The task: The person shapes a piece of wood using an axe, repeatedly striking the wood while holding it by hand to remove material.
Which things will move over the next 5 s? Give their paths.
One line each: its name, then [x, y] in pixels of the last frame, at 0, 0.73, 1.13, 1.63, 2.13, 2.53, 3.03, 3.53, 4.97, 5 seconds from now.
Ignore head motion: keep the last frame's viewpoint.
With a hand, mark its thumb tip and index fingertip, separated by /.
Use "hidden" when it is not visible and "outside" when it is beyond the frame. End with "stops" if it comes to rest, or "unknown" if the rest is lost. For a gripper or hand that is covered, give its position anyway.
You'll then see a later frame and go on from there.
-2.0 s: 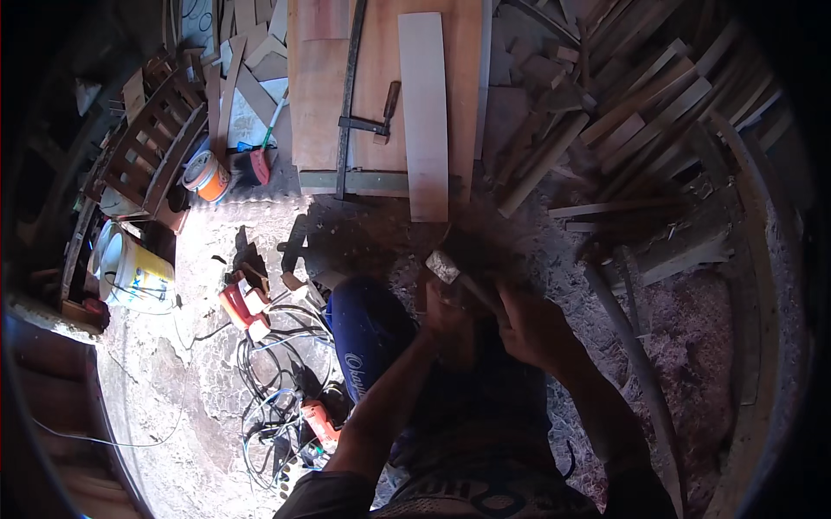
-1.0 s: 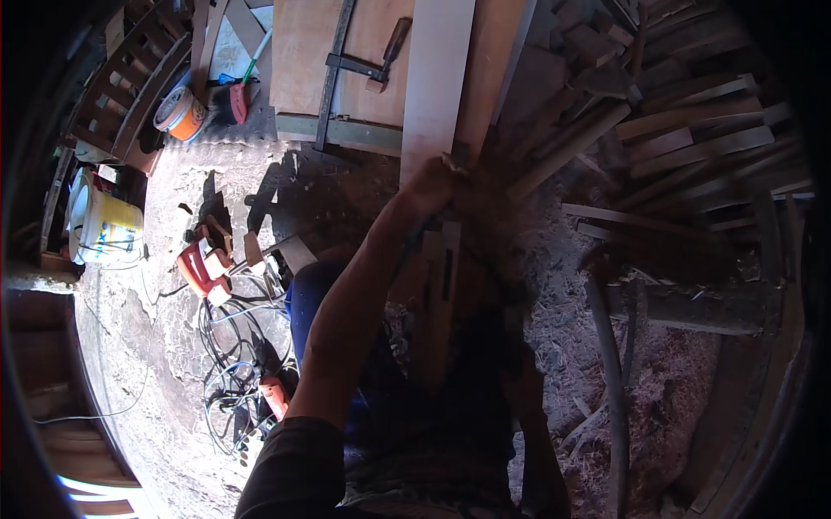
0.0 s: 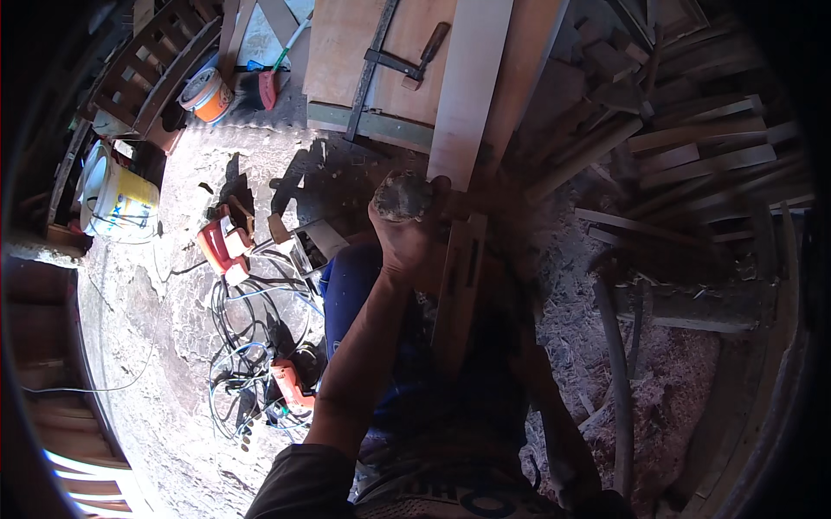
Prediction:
axe with wooden handle: [525, 311] [523, 303] [521, 292] [525, 296] [525, 300] [525, 298] [526, 304] [527, 303] [517, 234] [519, 233]
wood chisel with frayed handle: [405, 205] [414, 186] [436, 200] [468, 222] [466, 216] [448, 209] [470, 220] [453, 215] [460, 220] [460, 220]
left hand: [445, 186]/[435, 183] [452, 169]/[440, 177] [480, 192]/[474, 196] [512, 224]/[510, 216] [503, 221]/[504, 210] [492, 209]/[490, 202] [501, 214]/[498, 213] [498, 213]/[492, 217] [498, 220]/[495, 199] [497, 219]/[494, 198]
right hand: [513, 355]/[518, 328] [503, 341]/[511, 319] [504, 337]/[507, 311] [505, 335]/[514, 308] [506, 339]/[515, 305] [504, 337]/[517, 307] [505, 343]/[515, 305] [506, 340]/[519, 313] [526, 308]/[554, 249] [529, 307]/[556, 248]

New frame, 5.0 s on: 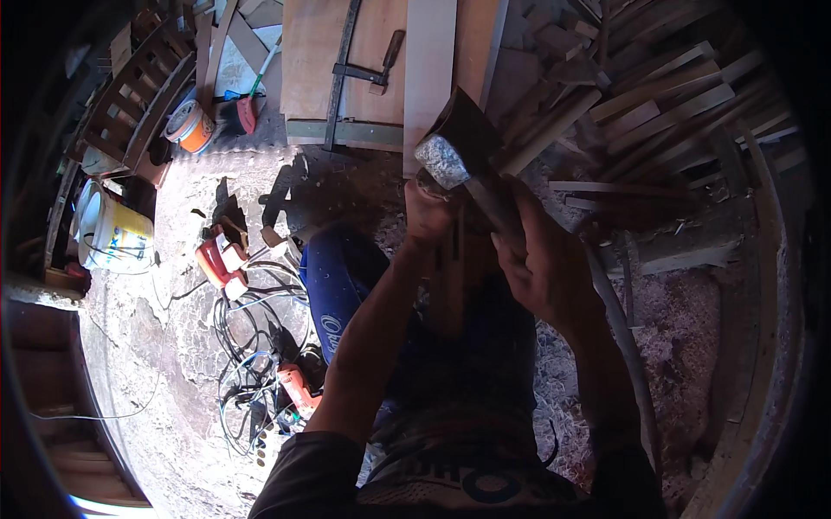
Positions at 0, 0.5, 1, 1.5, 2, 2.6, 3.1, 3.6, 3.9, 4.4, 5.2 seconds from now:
axe with wooden handle: [478, 176] [478, 180] [470, 201] [515, 103] [463, 193] [462, 197] [682, 60] [524, 63] [463, 198] [711, 110] [476, 212]
wood chisel with frayed handle: [432, 189] [434, 191] [434, 204] [431, 182] [433, 202] [434, 210] [438, 175] [436, 178] [433, 212] [440, 195] [439, 217]
left hand: [465, 183]/[459, 166] [468, 184]/[463, 168] [469, 185]/[470, 171] [466, 183]/[465, 181] [466, 183]/[463, 164] [467, 189]/[464, 173] [462, 176]/[461, 170] [467, 181]/[467, 174] [472, 206]/[469, 192] [465, 195]/[465, 193] [470, 212]/[467, 203]
right hand: [502, 242]/[513, 182] [505, 240]/[513, 180] [503, 249]/[498, 194] [532, 198]/[553, 111] [493, 242]/[489, 186] [498, 237]/[494, 189] [571, 106]/[616, 36] [552, 175]/[577, 89] [503, 244]/[500, 192] [585, 145]/[647, 87] [514, 249]/[514, 196]

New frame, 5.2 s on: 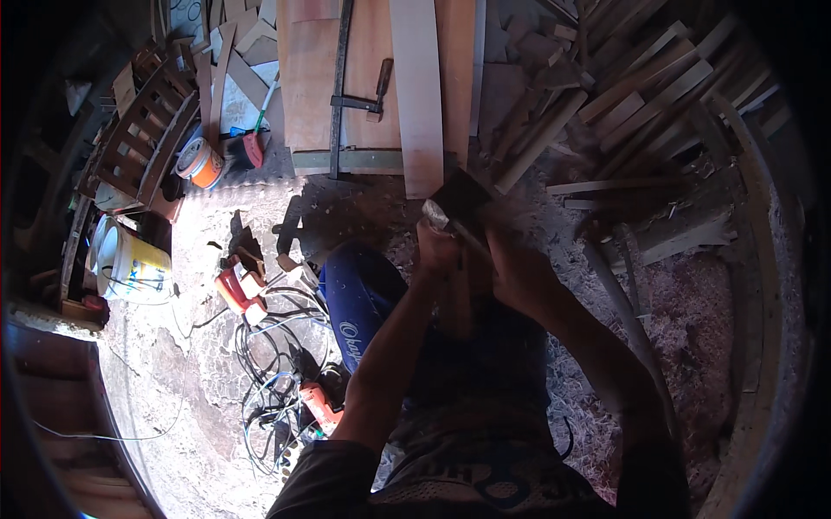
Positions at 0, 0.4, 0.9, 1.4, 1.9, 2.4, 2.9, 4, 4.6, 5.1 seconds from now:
axe with wooden handle: [467, 221] [558, 130] [522, 277] [525, 298] [525, 292] [525, 291] [526, 290] [476, 181] [453, 176] [454, 212]
wood chisel with frayed handle: [439, 231] [443, 223] [442, 183] [429, 180] [432, 191] [438, 190] [422, 195] [432, 198] [434, 198] [435, 224]
left hand: [467, 224]/[464, 216] [463, 220]/[459, 212] [454, 175]/[445, 175] [464, 173]/[459, 170] [461, 189]/[459, 179] [463, 188]/[461, 180] [451, 187]/[449, 189] [461, 194]/[459, 182] [463, 192]/[457, 178] [469, 202]/[463, 186]
right hand: [506, 250]/[500, 201] [514, 225]/[526, 166] [520, 319]/[532, 290] [519, 331]/[530, 305] [519, 329]/[528, 305] [518, 329]/[528, 304] [517, 328]/[528, 302] [502, 247]/[507, 192] [487, 228]/[482, 167] [488, 257]/[481, 206]

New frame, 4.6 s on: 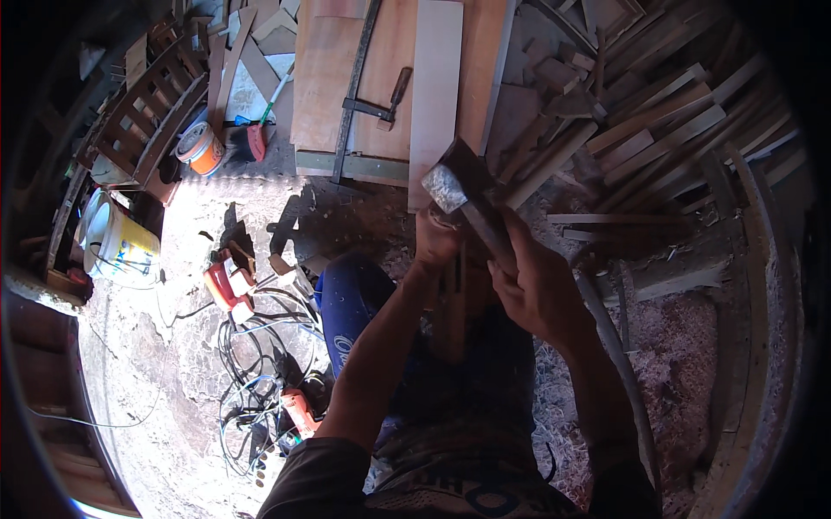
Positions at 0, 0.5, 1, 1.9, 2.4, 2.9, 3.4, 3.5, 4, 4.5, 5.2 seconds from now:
axe with wooden handle: [474, 205] [466, 238] [535, 117] [471, 256] [472, 236] [720, 157] [520, 167] [686, 150] [502, 160] [469, 178] [532, 304]
wood chisel with frayed handle: [443, 219] [441, 246] [447, 221] [444, 257] [436, 242] [441, 229] [436, 232] [444, 248] [445, 213] [432, 191] [436, 223]
left hand: [473, 216]/[468, 202] [478, 227]/[474, 210] [470, 224]/[467, 214] [479, 234]/[472, 214] [470, 232]/[469, 225] [462, 226]/[461, 227] [469, 237]/[471, 236] [470, 244]/[470, 238] [468, 221]/[470, 208] [466, 190]/[462, 182] [462, 207]/[459, 199]
right hand: [501, 261]/[505, 199] [495, 287]/[494, 236] [519, 235]/[533, 173] [498, 298]/[500, 250] [506, 260]/[506, 214] [612, 175]/[653, 100] [542, 252]/[567, 186] [572, 224]/[625, 160] [518, 263]/[524, 211] [503, 247]/[498, 208] [519, 328]/[535, 294]

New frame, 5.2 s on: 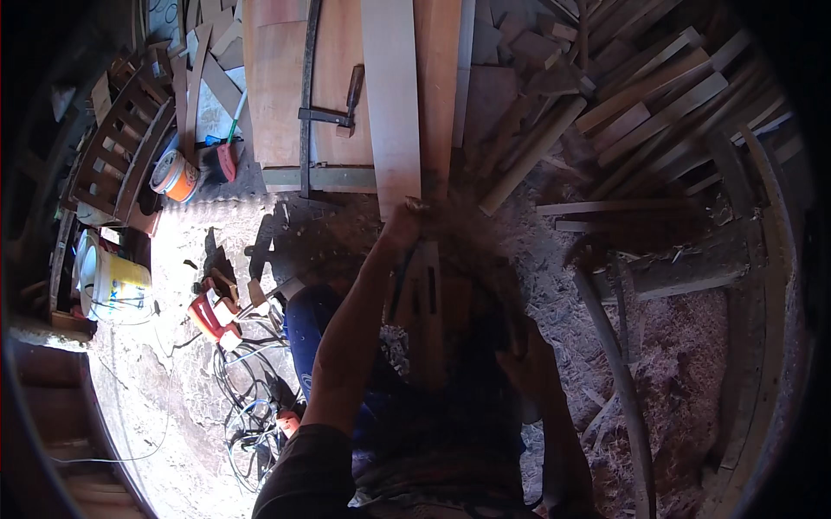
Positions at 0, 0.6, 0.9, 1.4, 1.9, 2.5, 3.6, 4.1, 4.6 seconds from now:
axe with wooden handle: [514, 324] [506, 328] [505, 329] [507, 326] [508, 324] [510, 324] [506, 331] [470, 300] [417, 258]
wood chisel with frayed handle: [406, 236] [390, 297] [371, 219] [382, 238] [397, 237] [406, 230] [397, 232] [401, 238] [396, 255]
left hand: [433, 215]/[430, 206] [428, 319]/[430, 314] [395, 211]/[386, 210] [421, 231]/[415, 230] [432, 235]/[428, 221] [435, 228]/[431, 216] [426, 227]/[425, 222] [429, 231]/[429, 225] [431, 238]/[429, 218]
right hand: [500, 353]/[517, 312] [504, 372]/[512, 345] [502, 371]/[514, 343] [503, 370]/[514, 339] [500, 370]/[513, 340] [504, 372]/[516, 334] [497, 372]/[506, 346] [477, 348]/[490, 296] [456, 304]/[446, 248]

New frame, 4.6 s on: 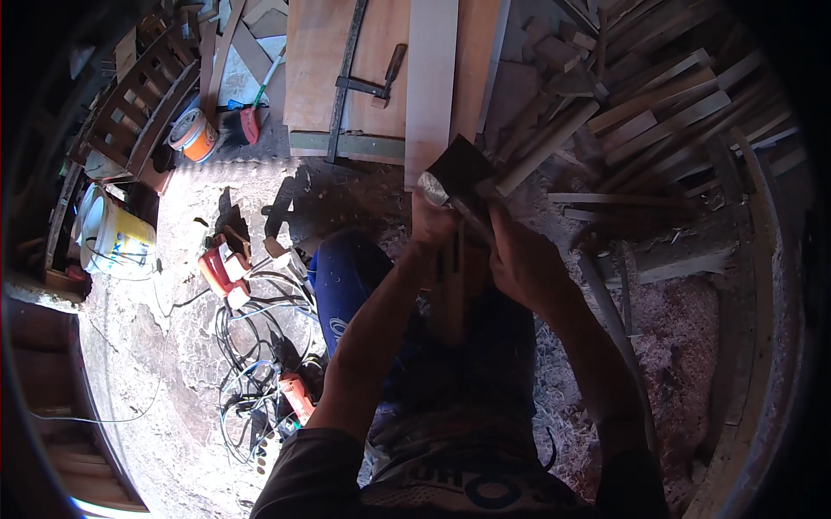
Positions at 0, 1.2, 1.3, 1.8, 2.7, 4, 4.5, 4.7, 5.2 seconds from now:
axe with wooden handle: [467, 197] [482, 140] [617, 76] [466, 174] [705, 112] [731, 145] [474, 187] [487, 232] [518, 306]
wood chisel with frayed handle: [435, 205] [434, 177] [436, 179] [434, 185] [442, 193] [443, 218] [439, 198] [443, 215] [454, 168]
left hand: [469, 193]/[469, 175] [462, 180]/[461, 170] [459, 178]/[458, 177] [466, 187]/[462, 177] [463, 189]/[462, 185] [469, 215]/[467, 204] [463, 202]/[465, 185] [464, 198]/[457, 185] [472, 171]/[467, 167]
right hand: [497, 243]/[495, 189] [511, 214]/[516, 147] [588, 122]/[599, 43] [504, 234]/[507, 168] [618, 84]/[672, 24] [608, 153]/[671, 103] [498, 251]/[500, 196] [508, 278]/[511, 236] [512, 335]/[527, 311]

